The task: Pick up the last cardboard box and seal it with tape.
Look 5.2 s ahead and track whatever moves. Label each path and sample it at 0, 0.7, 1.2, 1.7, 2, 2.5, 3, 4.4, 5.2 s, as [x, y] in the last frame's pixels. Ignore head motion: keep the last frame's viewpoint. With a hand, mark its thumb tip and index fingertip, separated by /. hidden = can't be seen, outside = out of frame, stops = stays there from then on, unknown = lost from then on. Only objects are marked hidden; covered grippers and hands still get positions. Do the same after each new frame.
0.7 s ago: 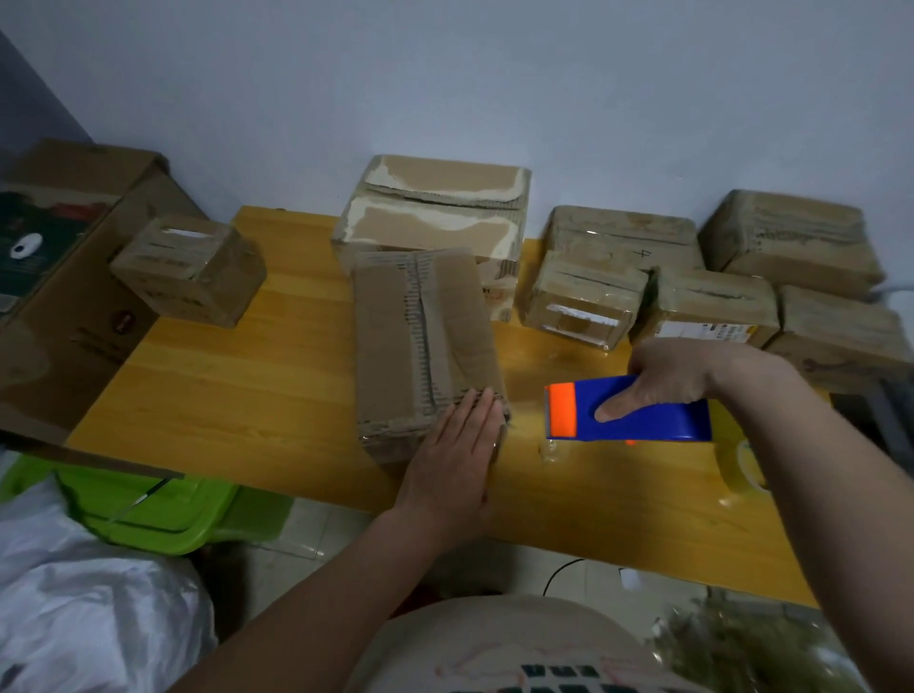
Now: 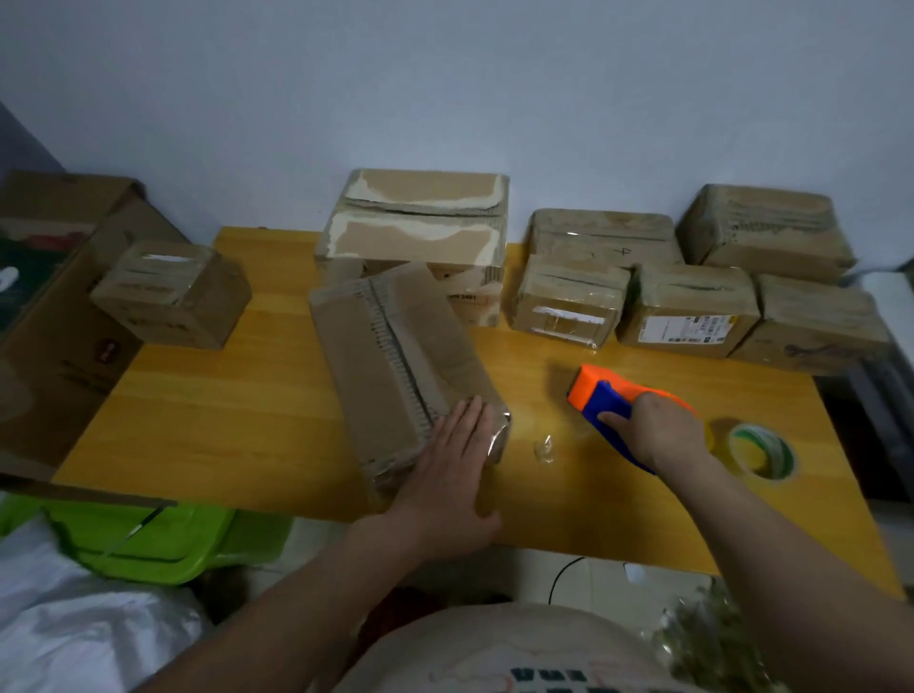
long brown cardboard box: [407, 374] [370, 373] [322, 383] [321, 378] [307, 389] [316, 390] [309, 387] [317, 387] [316, 384]
orange and blue tape dispenser: [633, 414] [633, 454] stops
left hand: [506, 501]/[492, 393] [407, 518]/[410, 399] [390, 501]/[416, 378] [403, 477]/[417, 382] [416, 452]/[407, 363] [405, 457]/[406, 366] [404, 456]/[409, 368] [412, 440]/[413, 347] [413, 438]/[413, 346]
right hand: [603, 410]/[636, 423] [543, 357]/[534, 366] [461, 339]/[451, 336] [474, 322]/[469, 355] [407, 311]/[414, 289] [433, 319]/[431, 342] [441, 338]/[456, 328] [451, 387]/[435, 387] [467, 361]/[445, 353]

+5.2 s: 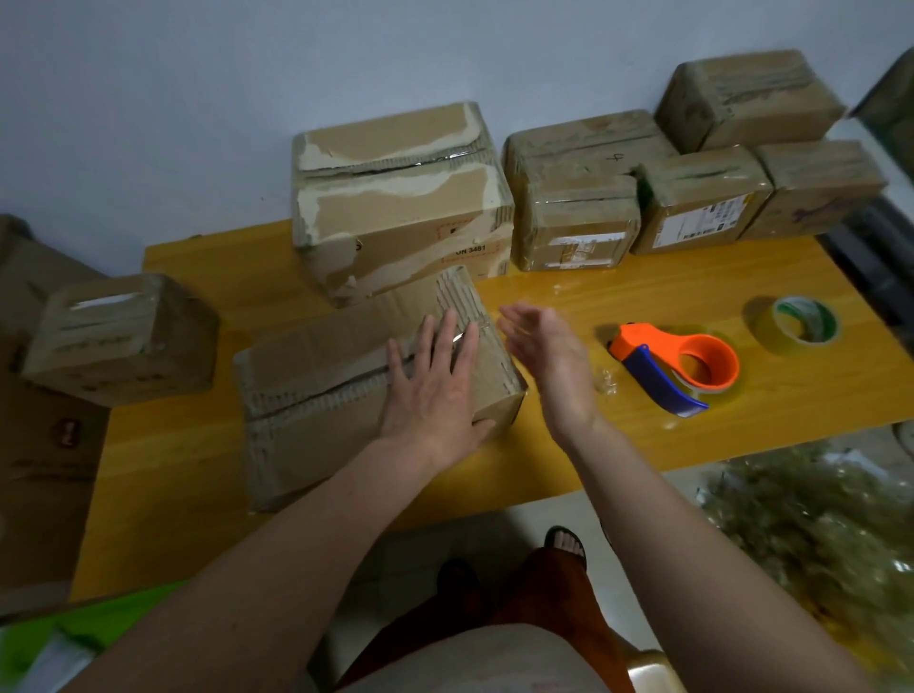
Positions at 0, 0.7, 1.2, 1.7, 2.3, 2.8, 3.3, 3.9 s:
long brown cardboard box: [374, 390] [376, 387] [376, 388] [379, 386] [305, 448] [130, 451] [165, 309] [110, 314]
small cardboard box with white strip: [123, 339] [123, 339] [123, 339] [123, 339] [123, 339] [123, 339] [96, 225] [62, 207]
left hand: [498, 413]/[471, 314] [499, 410]/[483, 317] [495, 413]/[474, 318] [405, 389]/[343, 332] [198, 482]/[95, 535] [25, 512]/outside [75, 312]/[13, 317] [224, 345]/[205, 288]
right hand: [543, 313]/[510, 311] [508, 353]/[488, 356] [477, 301]/[480, 295] [459, 281]/[459, 287] [359, 344]/[371, 309] [188, 349]/[204, 326] [228, 257]/[283, 233] [226, 285]/[240, 261]

